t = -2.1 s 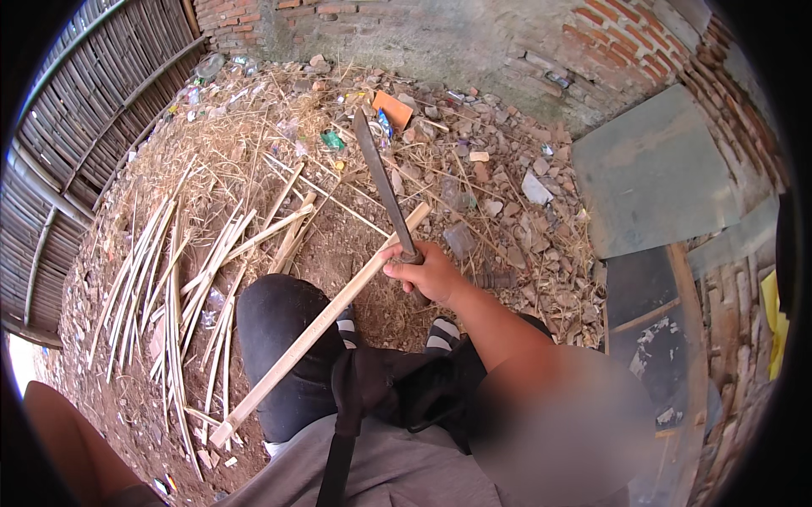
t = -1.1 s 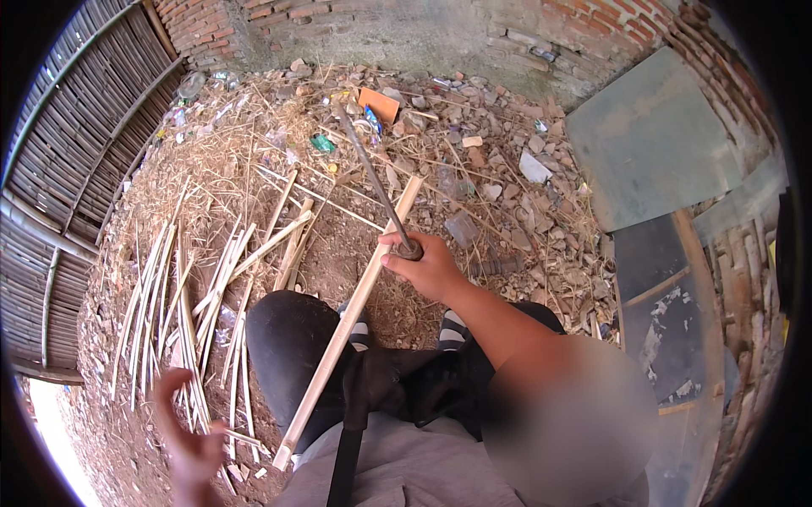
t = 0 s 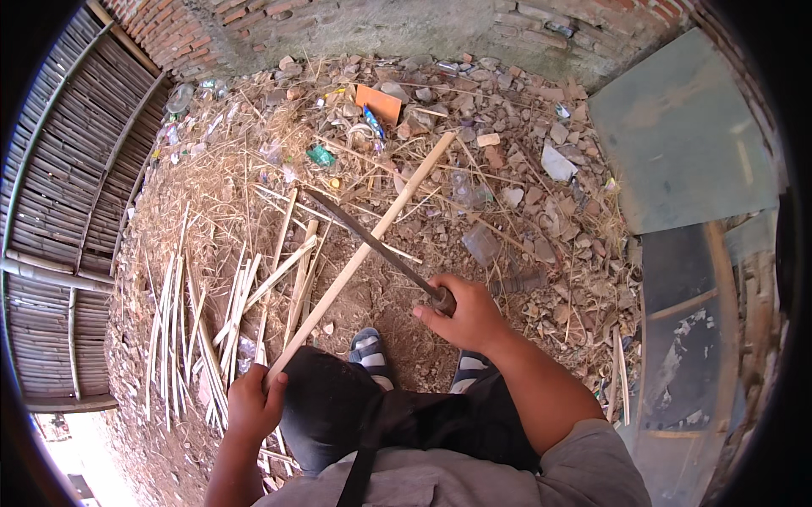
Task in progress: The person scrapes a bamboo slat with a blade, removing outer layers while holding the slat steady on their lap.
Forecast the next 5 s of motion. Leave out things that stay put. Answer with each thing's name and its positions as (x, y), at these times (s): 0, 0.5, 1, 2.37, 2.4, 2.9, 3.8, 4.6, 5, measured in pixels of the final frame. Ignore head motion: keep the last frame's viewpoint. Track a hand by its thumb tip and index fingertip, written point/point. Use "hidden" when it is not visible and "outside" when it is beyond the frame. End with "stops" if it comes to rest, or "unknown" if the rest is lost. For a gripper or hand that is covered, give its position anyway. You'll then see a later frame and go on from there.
long pale bamboo slat: (360, 256) (353, 319) (354, 343) (347, 317) (349, 316) (352, 328) (353, 316) (355, 314) (353, 321)
dark steel machete: (377, 246) (337, 341) (350, 291) (337, 354) (343, 331) (356, 289) (346, 331) (358, 283) (358, 280)
left hand: (282, 376)/(268, 382) (294, 415)/(280, 419) (292, 427)/(281, 434) stops
right hand: (420, 310)/(433, 290) (405, 353)/(410, 335) (411, 332)/(417, 320) (406, 350)/(409, 333) (408, 346)/(409, 328) (416, 333)/(421, 313) (410, 348)/(409, 325) (426, 330)/(427, 313) (426, 333)/(422, 310)

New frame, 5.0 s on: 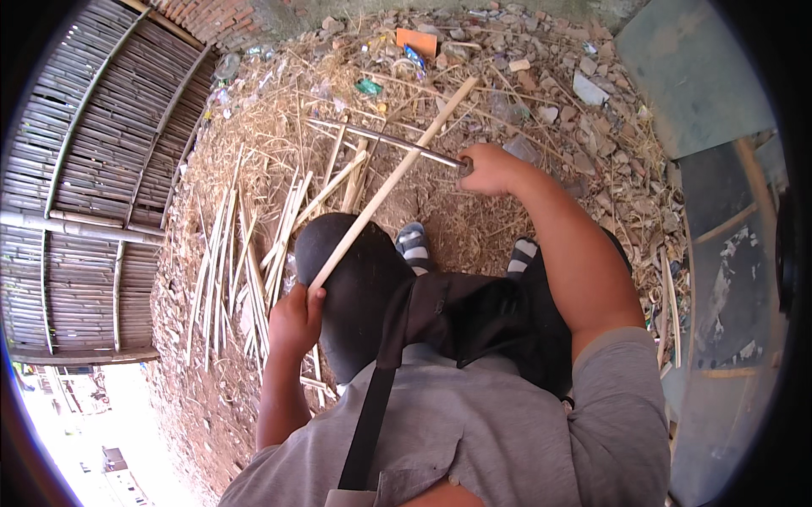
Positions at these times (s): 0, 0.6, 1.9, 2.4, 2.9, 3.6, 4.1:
dark steel machete: (396, 142) (364, 199) (392, 143) (380, 169) (366, 214) (368, 201) (398, 145)
right hand: (461, 192)/(457, 175) (440, 209)/(437, 189) (448, 180)/(454, 168) (443, 194)/(446, 179) (442, 209)/(448, 192) (449, 205)/(450, 190) (463, 194)/(462, 176)

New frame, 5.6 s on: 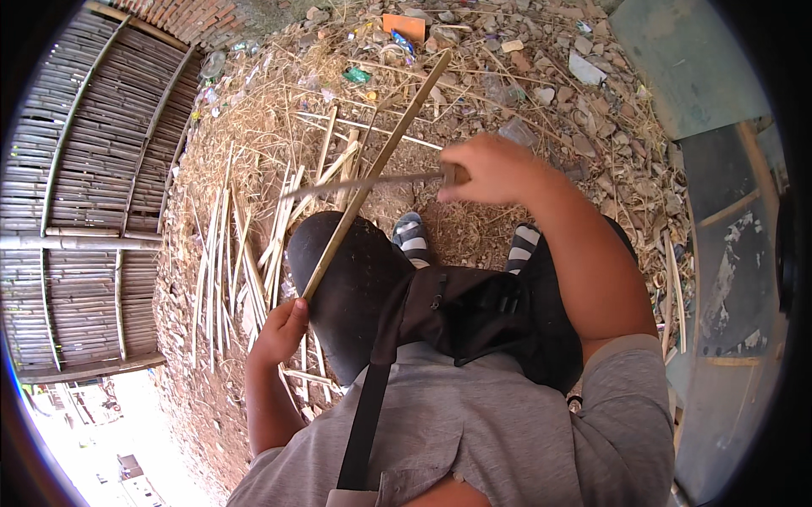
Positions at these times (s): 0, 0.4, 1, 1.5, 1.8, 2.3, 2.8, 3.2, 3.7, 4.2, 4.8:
dark steel machete: (370, 181) (380, 151) (357, 196) (397, 112) (385, 145) (391, 116) (361, 200) (377, 180) (397, 100) (375, 128) (394, 118)
right hand: (448, 197)/(461, 176) (453, 165)/(454, 155) (441, 181)/(437, 171) (463, 161)/(459, 151) (464, 172)/(463, 163) (473, 148)/(470, 139) (449, 186)/(446, 177) (456, 178)/(449, 169) (474, 145)/(471, 140) (461, 152)/(458, 142) (473, 146)/(470, 140)

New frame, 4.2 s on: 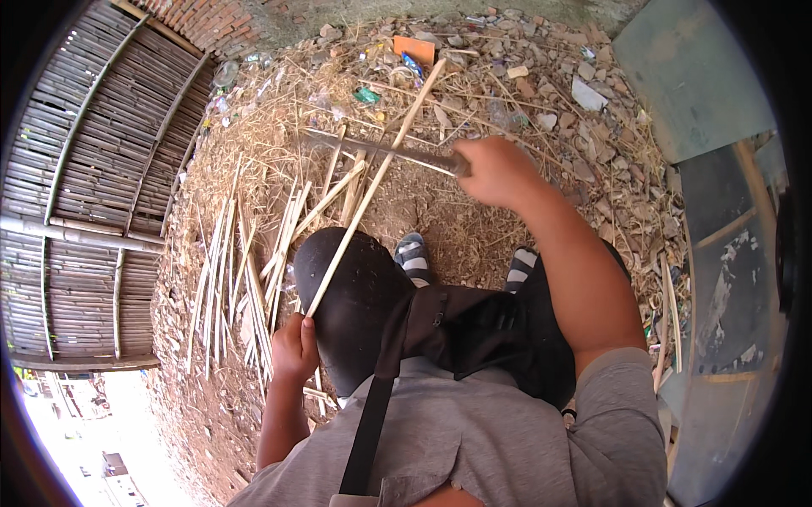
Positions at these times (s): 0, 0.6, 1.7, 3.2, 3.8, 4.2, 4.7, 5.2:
long pale bamboo slat: (376, 184) (388, 193) (379, 200) (380, 202) (389, 212) (389, 209) (387, 208) (386, 200)
dark steel machete: (387, 150) (405, 141) (394, 167) (394, 150) (405, 158) (401, 156) (382, 180) (380, 197)
right hand: (467, 176)/(464, 167) (478, 171)/(476, 164) (471, 193)/(471, 181) (467, 181)/(464, 171) (474, 194)/(475, 183) (463, 198)/(463, 185) (467, 195)/(462, 186) (455, 205)/(452, 192)

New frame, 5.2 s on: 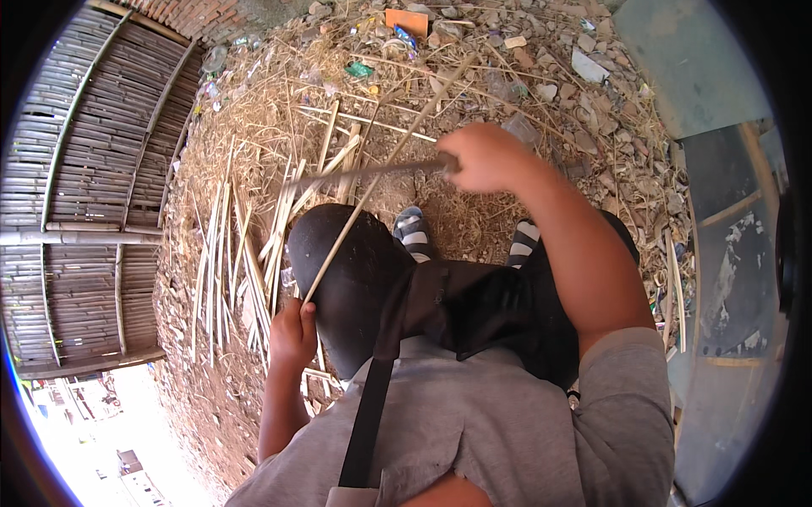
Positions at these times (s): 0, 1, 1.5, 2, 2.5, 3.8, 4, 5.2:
dark steel machete: (374, 171) (398, 99) (363, 161) (370, 179) (409, 91) (360, 161) (402, 103) (381, 108)
left hand: (310, 303)/(303, 318) (306, 299)/(305, 318) (306, 301)/(306, 320) (303, 301)/(306, 325) (306, 299)/(308, 315) (306, 303)/(303, 321) (306, 301)/(302, 318) (306, 306)/(310, 333)
right hand: (453, 177)/(450, 163) (468, 142)/(467, 127) (446, 164)/(448, 149) (460, 169)/(460, 159) (472, 138)/(469, 128) (453, 168)/(447, 157) (464, 147)/(462, 137) (455, 148)/(455, 137)

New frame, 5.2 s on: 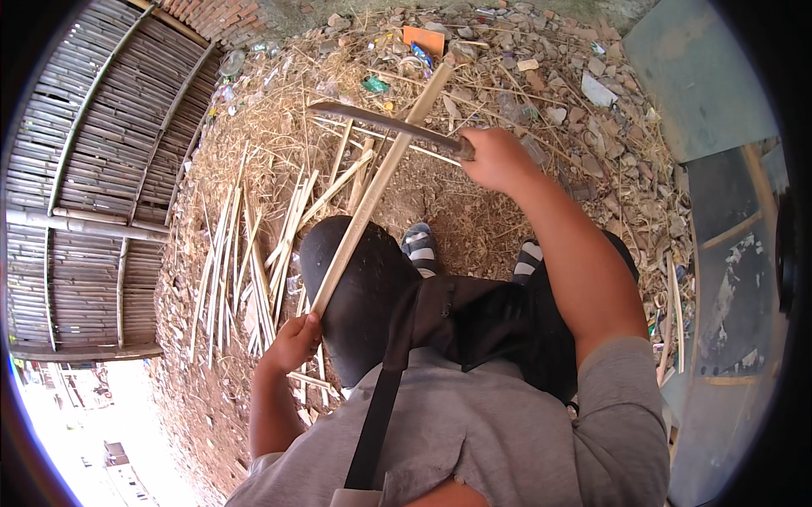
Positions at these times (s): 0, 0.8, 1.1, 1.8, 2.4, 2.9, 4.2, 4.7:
long pale bamboo slat: (379, 183) (379, 186) (377, 197) (379, 184) (380, 199) (387, 200) (382, 191) (393, 200)
dark steel machete: (396, 125) (392, 131) (430, 116) (367, 205) (362, 206) (420, 126) (404, 135) (378, 219)
left hand: (314, 313)/(315, 340) (315, 312)/(314, 340) (315, 308)/(316, 334) (313, 312)/(308, 340) (330, 321)/(313, 335) (331, 318)/(316, 332) (320, 318)/(315, 337) (329, 320)/(313, 332)
right hand: (464, 167)/(465, 157) (464, 167)/(462, 159) (481, 154)/(481, 149) (452, 179)/(448, 170) (443, 200)/(443, 188) (466, 177)/(464, 164) (471, 175)/(471, 161) (459, 200)/(457, 188)

